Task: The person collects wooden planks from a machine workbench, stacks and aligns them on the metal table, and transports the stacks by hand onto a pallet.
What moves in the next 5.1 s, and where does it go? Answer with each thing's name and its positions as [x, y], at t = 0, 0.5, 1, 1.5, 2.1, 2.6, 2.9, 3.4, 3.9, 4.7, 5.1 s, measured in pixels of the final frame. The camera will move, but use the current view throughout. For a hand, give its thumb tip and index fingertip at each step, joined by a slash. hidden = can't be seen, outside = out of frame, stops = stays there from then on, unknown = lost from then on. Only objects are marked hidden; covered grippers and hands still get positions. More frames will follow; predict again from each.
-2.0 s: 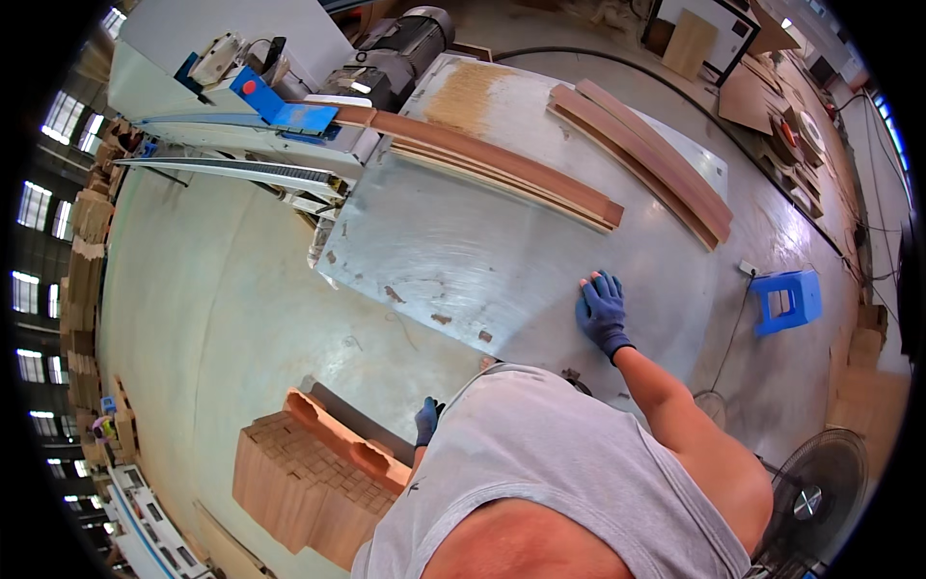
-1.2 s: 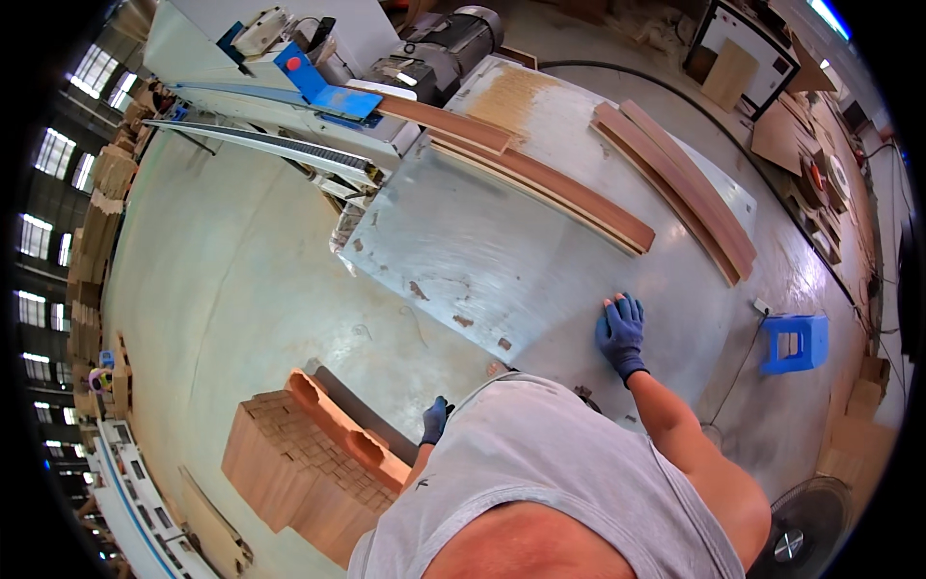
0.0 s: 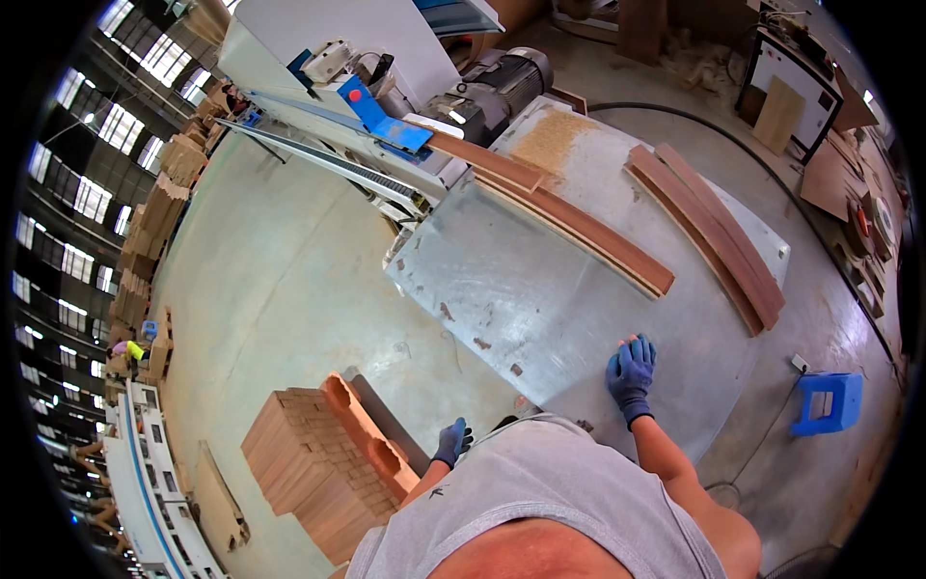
left hand: [463, 418]/[467, 425] [461, 427]/[465, 431] [476, 410]/[481, 417] [467, 416]/[472, 422] [463, 414]/[465, 419] [461, 418]/[465, 424] [466, 411]/[471, 418] [471, 403]/[473, 409] [474, 403]/[476, 408] stops
right hand: [619, 358]/[624, 345] [615, 355]/[620, 342] [553, 340]/[557, 336] [547, 355]/[546, 340] [550, 355]/[549, 345] [580, 283]/[590, 260] [609, 258]/[621, 233] [607, 250]/[616, 232] [620, 257]/[628, 237] [603, 299]/[605, 284] [589, 349]/[591, 339]

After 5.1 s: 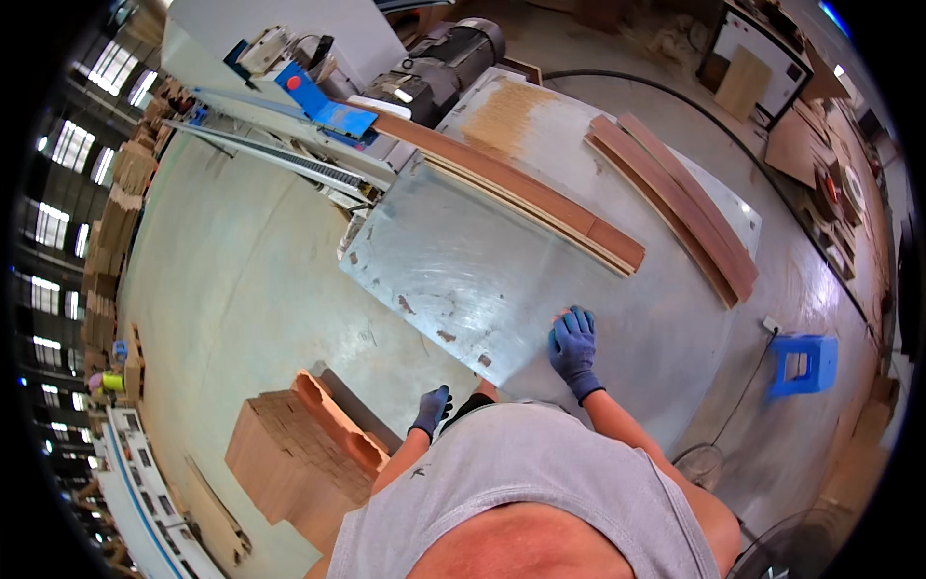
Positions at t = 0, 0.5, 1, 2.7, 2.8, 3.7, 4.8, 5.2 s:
left hand: [447, 387]/[449, 391] [444, 393]/[447, 397] [442, 391]/[445, 395] [461, 380]/[465, 388] [462, 379]/[467, 387] [466, 372]/[470, 381] [463, 363]/[468, 371] [468, 362]/[472, 371]
right hand: [557, 333]/[558, 322] [557, 331]/[558, 323] [582, 243]/[596, 217] [552, 201]/[548, 176] [562, 207]/[558, 182] [556, 198]/[556, 179] [564, 214]/[561, 189] [606, 234]/[608, 208]

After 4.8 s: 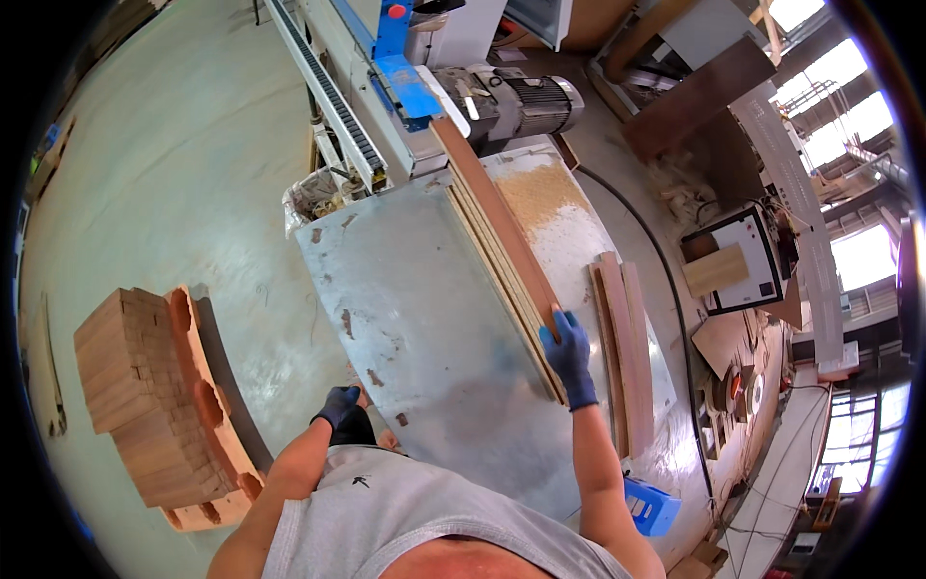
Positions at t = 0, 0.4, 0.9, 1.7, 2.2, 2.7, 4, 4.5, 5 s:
stack of brown wooden planks: [512, 278] [515, 278] [510, 276] [398, 390] [390, 393] [424, 351] [442, 375] stops
left hand: [356, 388]/[354, 396] [363, 391]/[360, 400] [343, 402]/[342, 407] [281, 345]/[304, 336] [283, 345]/[302, 330] [339, 239]/[352, 232] [367, 265]/[386, 263] [361, 247]/[386, 254] [365, 255]/[388, 261]
right hand: [544, 328]/[554, 305] [567, 365]/[580, 343] [531, 285]/[522, 278] [441, 416]/[430, 380] [455, 421]/[433, 378] [452, 416]/[473, 362] [453, 427]/[481, 381] stops

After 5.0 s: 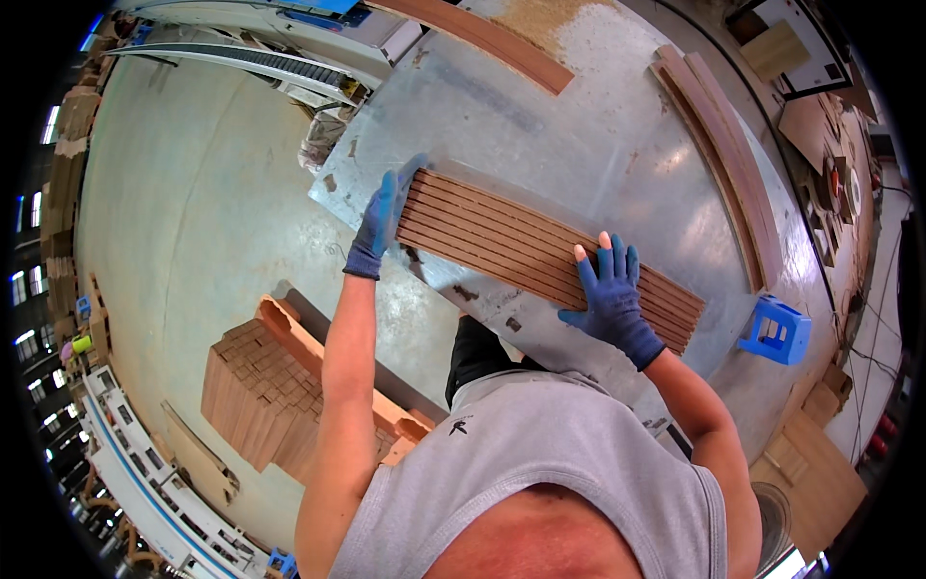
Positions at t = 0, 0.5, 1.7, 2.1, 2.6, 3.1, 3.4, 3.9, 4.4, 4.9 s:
stack of brown wooden planks: [541, 255] [557, 262] [464, 303] [437, 338] [382, 484] [393, 525] [392, 523] [371, 498] [369, 492] [364, 489]
left hand: [389, 171]/[423, 160] [547, 238]/[539, 203] [409, 333]/[418, 314] [411, 340]/[427, 305] [379, 475]/[372, 456] [388, 534]/[379, 518] [399, 537]/[393, 519] [372, 506]/[372, 492] [371, 493]/[372, 482] [369, 489]/[369, 480]
right hand: [569, 311]/[582, 249] [567, 304]/[578, 251] [537, 329]/[522, 289] [521, 336]/[499, 301] [445, 475]/[415, 448] [412, 524]/[396, 508] [407, 523]/[391, 502] [388, 497]/[383, 482] [379, 491]/[377, 478] [373, 487]/[370, 474]

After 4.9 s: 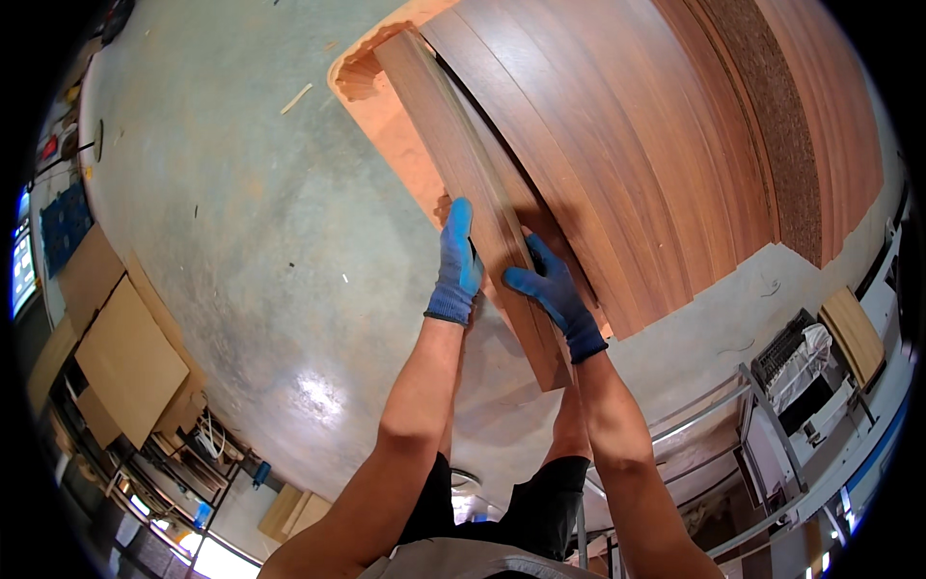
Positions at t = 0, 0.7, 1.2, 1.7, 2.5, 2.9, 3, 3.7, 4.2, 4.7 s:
stack of brown wooden planks: [480, 206] [497, 186] [519, 188] [546, 206] [532, 221] stops
left hand: [464, 204]/[481, 197] [480, 203]/[491, 200] [501, 184]/[508, 181] [513, 174]/[512, 168] [533, 170]/[508, 166] [538, 174]/[507, 171] [538, 175]/[510, 173] [512, 231]/[511, 231] [549, 420]/[548, 421] [561, 467]/[552, 460]
right hand: [510, 273]/[518, 230] [559, 356]/[571, 330] [542, 369]/[541, 365] [547, 336]/[551, 331] [539, 288]/[539, 282] [564, 279]/[560, 273] [562, 288]/[556, 286] [606, 391]/[600, 381] outside/[793, 575] unknown

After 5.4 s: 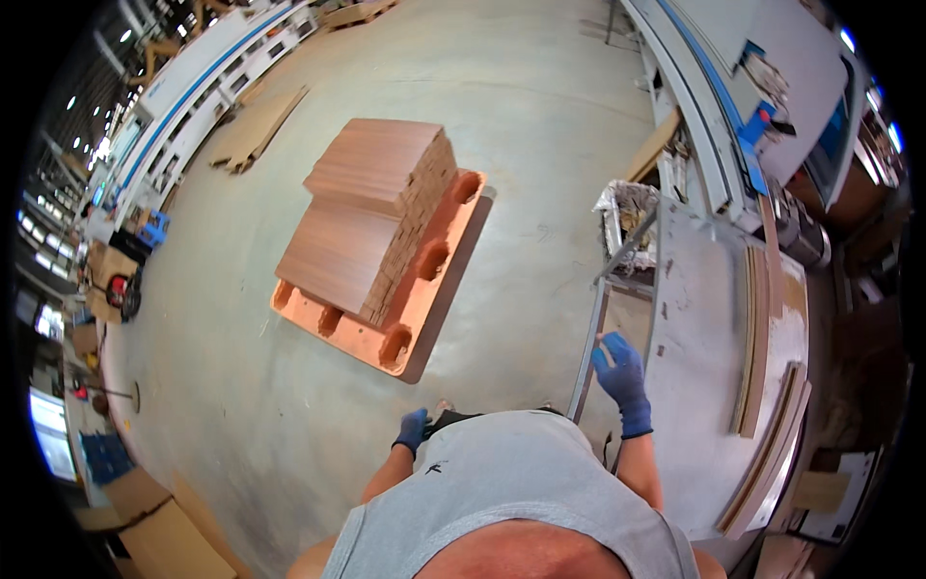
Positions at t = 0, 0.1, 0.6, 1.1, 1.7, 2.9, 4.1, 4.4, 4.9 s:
left hand: [427, 409]/[429, 412] [442, 389]/[445, 393] [471, 383]/[467, 384] [508, 329]/[509, 332] [500, 336]/[499, 335] [509, 331]/[503, 334] [542, 313]/[534, 315] [542, 319]/[534, 321] [537, 324]/[530, 327]
right hand: [600, 353]/[604, 340] [632, 365]/[640, 354] [670, 398]/[681, 391] [669, 400]/[680, 393] [671, 401]/[682, 394] [671, 401]/[683, 394] [728, 420]/[758, 411] [731, 419]/[760, 406] [730, 415]/[761, 402]

